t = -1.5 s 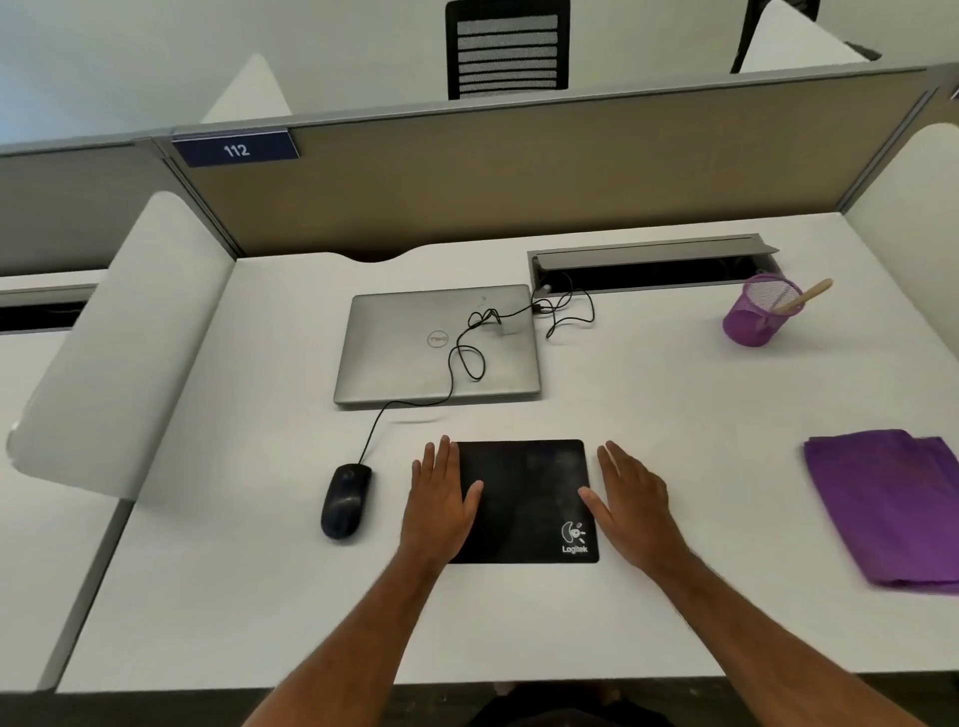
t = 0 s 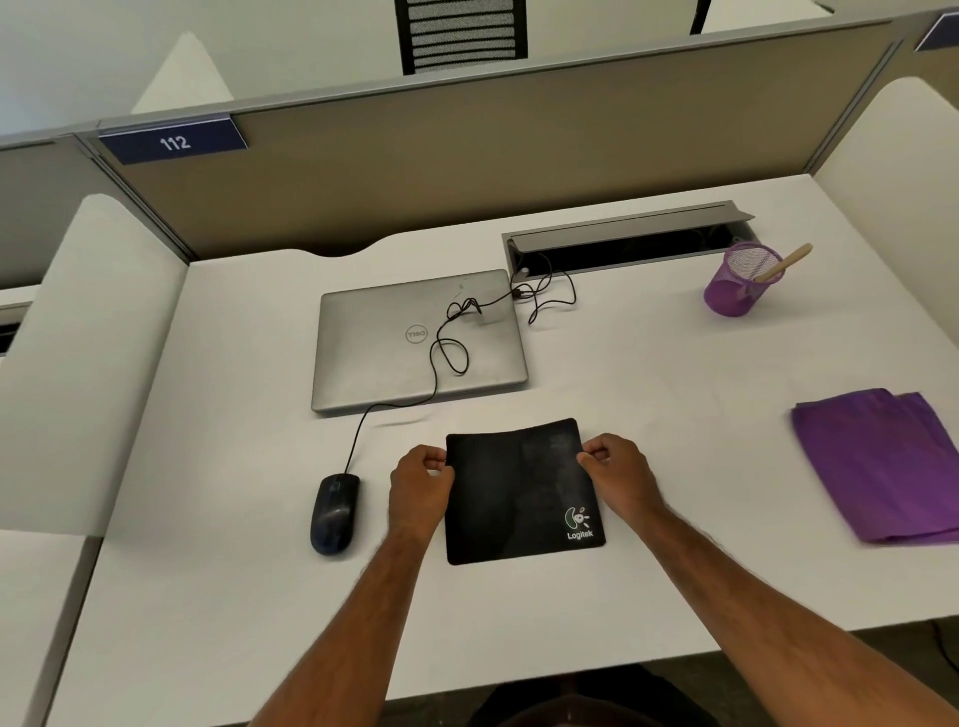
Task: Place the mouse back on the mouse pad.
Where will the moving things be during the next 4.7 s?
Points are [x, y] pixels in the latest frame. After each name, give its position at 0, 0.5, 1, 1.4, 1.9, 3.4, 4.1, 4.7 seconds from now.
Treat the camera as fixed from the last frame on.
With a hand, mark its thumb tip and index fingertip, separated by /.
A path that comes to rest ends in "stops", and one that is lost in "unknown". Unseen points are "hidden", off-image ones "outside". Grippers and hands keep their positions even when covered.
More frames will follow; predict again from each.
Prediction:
black Logitech mouse pad: [521, 493] [587, 443] [634, 421] stops
black wired mouse: [334, 513] [334, 513] [334, 513] [334, 513] [334, 513] [343, 503] [493, 444] [603, 412]
left hand: [447, 468]/[446, 455] [511, 423]/[511, 407] [560, 404]/[559, 388] [561, 407]/[556, 395] [561, 413]/[542, 391] [364, 518]/[316, 497] [521, 456]/[467, 429] [631, 419]/[576, 398]
right hand: [582, 453]/[585, 455] [648, 410]/[647, 408] [693, 388]/[691, 384] [698, 390]/[690, 385] [677, 394]/[680, 369] [531, 488]/[539, 440] [622, 458]/[634, 416] [726, 425]/[734, 386]

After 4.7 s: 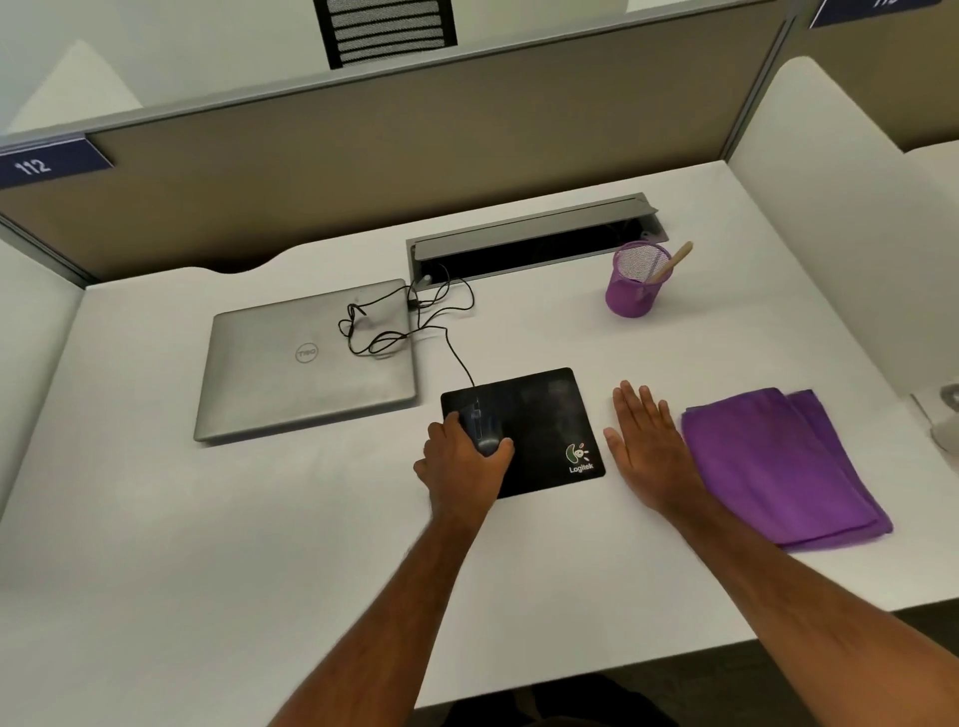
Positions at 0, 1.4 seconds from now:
black wired mouse: [482, 429] [518, 420]
left hand: [506, 435]/[455, 415] [547, 422]/[482, 408]

